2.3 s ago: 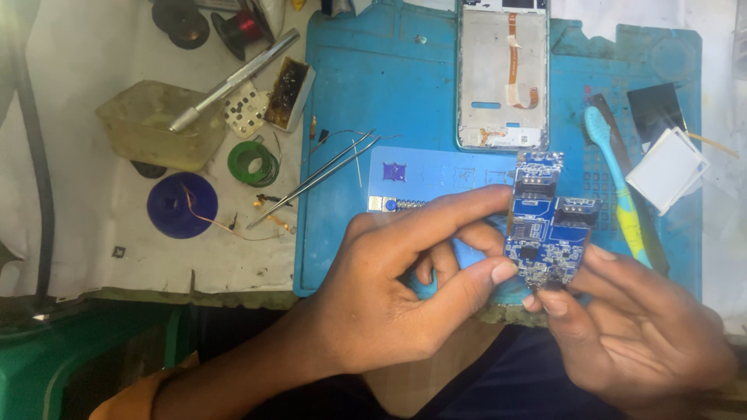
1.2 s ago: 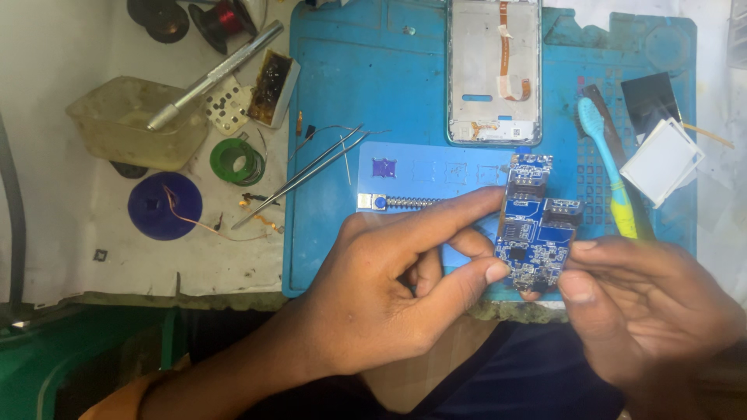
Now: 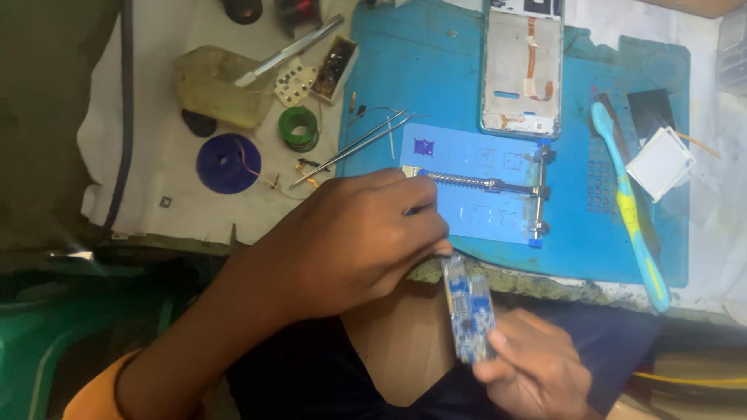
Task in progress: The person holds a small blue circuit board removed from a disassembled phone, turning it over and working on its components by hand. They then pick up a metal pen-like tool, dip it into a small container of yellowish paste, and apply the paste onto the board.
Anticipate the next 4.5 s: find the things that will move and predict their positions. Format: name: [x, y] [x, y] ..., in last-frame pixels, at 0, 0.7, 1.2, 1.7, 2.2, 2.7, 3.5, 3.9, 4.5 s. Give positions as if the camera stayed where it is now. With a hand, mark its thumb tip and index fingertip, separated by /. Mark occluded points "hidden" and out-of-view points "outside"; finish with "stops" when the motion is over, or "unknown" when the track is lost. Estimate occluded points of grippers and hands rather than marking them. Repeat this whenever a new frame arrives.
small blue circuit board: [469, 313] [449, 285] [455, 288] [455, 299] [451, 280] stops
left hand: [446, 260]/[421, 247] [435, 323]/[442, 270] [424, 313]/[433, 277] [408, 352]/[409, 329] [416, 300]/[405, 284] [423, 286]/[416, 252] [425, 293]/[423, 258] [426, 290]/[424, 264] [393, 293]/[389, 272]
right hand: [474, 367]/[497, 334] [466, 316]/[482, 292] [483, 334]/[490, 315] [486, 368]/[488, 331] [487, 335]/[486, 305] [467, 308]/[468, 286] [461, 295]/[476, 287] [470, 300]/[475, 281] [581, 265]/[590, 258]

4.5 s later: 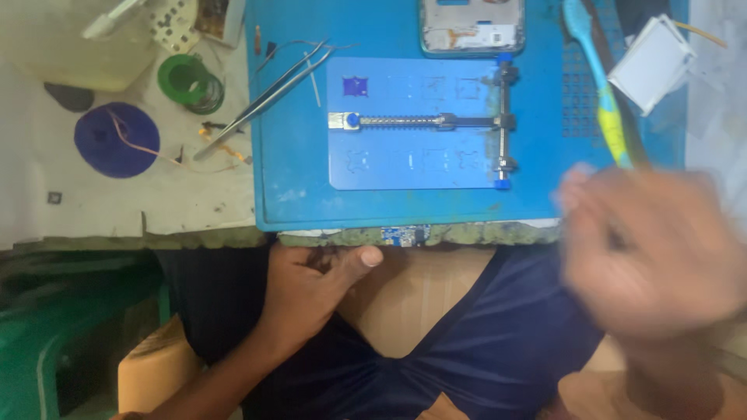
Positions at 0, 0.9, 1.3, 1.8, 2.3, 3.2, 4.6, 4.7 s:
clear container of yellowish paste: [76, 44] [76, 44] hidden hidden hidden [290, 172] [335, 237] [337, 241]
metal pen-like scalpel: [117, 14] [117, 14] [117, 14] [117, 14] [221, 74] [444, 202] [467, 280] [462, 281]
left hand: [372, 254]/[367, 233] [399, 303]/[386, 286] [191, 111]/[123, 68] [213, 46]/outside [229, 82]/[139, 15] [319, 209]/[244, 179] [337, 258]/[287, 267] [341, 263]/[293, 275]
right hand: [567, 199]/[575, 191] [615, 134]/[643, 117] [608, 165]/[624, 154] [523, 166]/[526, 154] outside [471, 208]/[425, 188] [471, 279]/[471, 247] [464, 285]/[464, 250]

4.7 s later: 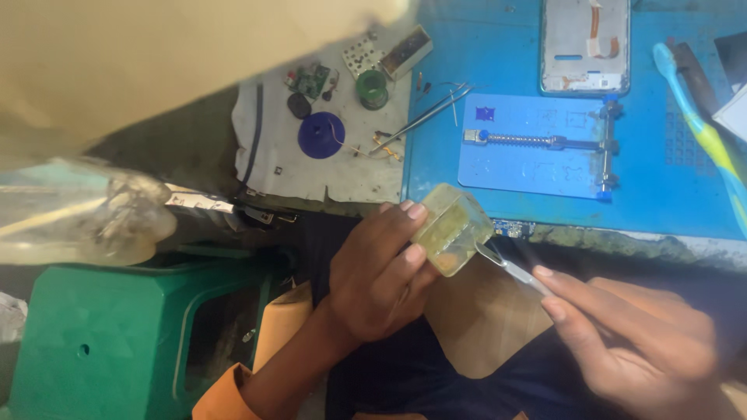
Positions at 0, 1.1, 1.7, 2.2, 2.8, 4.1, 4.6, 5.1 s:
clear container of yellowish paste: [449, 230] [467, 269] [480, 301] [475, 302] [478, 306] [479, 311] [476, 311] [367, 220]
metal pen-like scalpel: [551, 294] [596, 359] [642, 394] [578, 405] [551, 401] [545, 401] [543, 400] [618, 372]
left hand: [442, 258]/[415, 247] [447, 299]/[435, 273] [458, 329]/[443, 271] [475, 330]/[433, 289] [477, 338]/[437, 294] [479, 335]/[440, 304] [471, 332]/[437, 301] [386, 254]/[325, 211]
right hand: [553, 300]/[556, 266] [598, 386]/[578, 344] [631, 411]/[660, 384] [598, 418]/[605, 387] [526, 395]/[529, 373] [519, 402]/[513, 366] [527, 395]/[517, 369] [612, 380]/[623, 347]

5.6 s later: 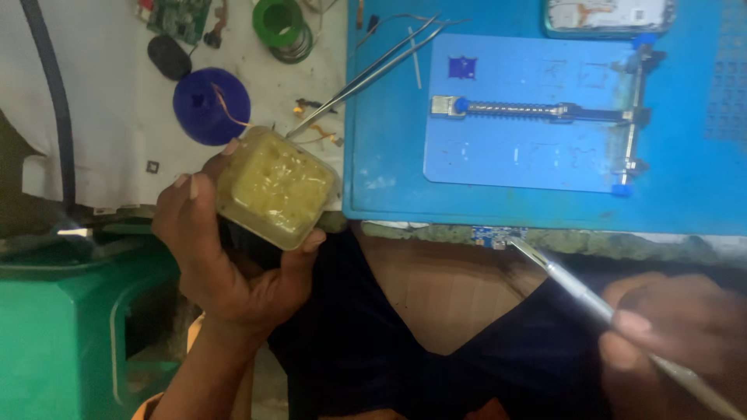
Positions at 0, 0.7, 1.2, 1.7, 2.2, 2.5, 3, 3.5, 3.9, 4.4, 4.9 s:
clear container of yellowish paste: [277, 189] [284, 185] stops
metal pen-like scalpel: [624, 329] [593, 331] [615, 337] [633, 288] [634, 266] [631, 268] [632, 264] [625, 265] [641, 275] [606, 342] [566, 350]
left hand: [316, 230]/[197, 178] [329, 230]/[205, 171] [328, 229]/[208, 172] stops
right hand: [609, 329]/[617, 314] [574, 350]/[590, 334] [587, 346]/[590, 318] [630, 290]/[633, 281] [666, 262]/[655, 266] [658, 268]/[645, 263] [668, 260]/[647, 261] [678, 270]/[641, 263] [675, 290]/[674, 270] [607, 388]/[597, 327] [565, 333]/[529, 307]

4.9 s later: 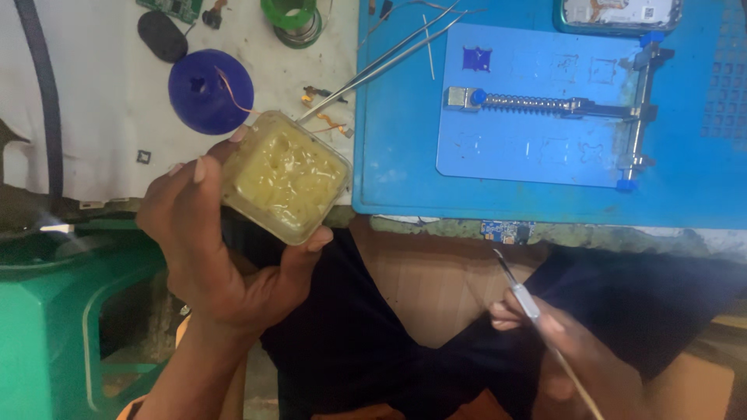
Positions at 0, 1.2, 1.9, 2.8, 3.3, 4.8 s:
clear container of yellowish paste: [286, 178] [289, 172] [289, 171] [295, 170] [284, 171] [271, 169]
metal pen-like scalpel: [549, 339] [620, 220] [622, 234] [604, 180] [610, 147] [684, 287]
left hand: [329, 227]/[204, 159] [334, 224]/[209, 153] [333, 222]/[205, 151] [340, 226]/[215, 149] [329, 223]/[200, 152] [313, 229]/[184, 161]
right hand: [548, 324]/[513, 299] [683, 191]/[628, 210] [706, 217]/[669, 235] [624, 202]/[626, 183] [602, 179]/[613, 189] [691, 334]/[640, 314]

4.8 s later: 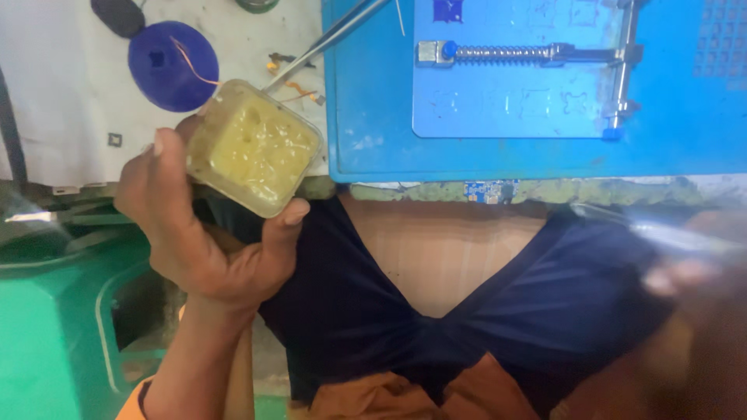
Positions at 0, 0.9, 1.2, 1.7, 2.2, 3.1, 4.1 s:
clear container of yellowish paste: [253, 148] [281, 160] [283, 158] [289, 154] [294, 147] [275, 154] [266, 155]
metal pen-like scalpel: [683, 239] [579, 300] [562, 301] [531, 310] [656, 290] [558, 208] [539, 306]
left hand: [303, 206]/[164, 145] [326, 217]/[194, 150] [328, 219]/[196, 147] [335, 215]/[208, 140] [339, 209]/[215, 133] [321, 208]/[189, 143] [315, 215]/[174, 145]
right hand: [689, 286]/[639, 270] [594, 293]/[573, 301] [554, 282]/[564, 287] [512, 284]/[530, 282] [629, 292]/[651, 275] [500, 217]/[520, 211] [523, 302]/[550, 276]

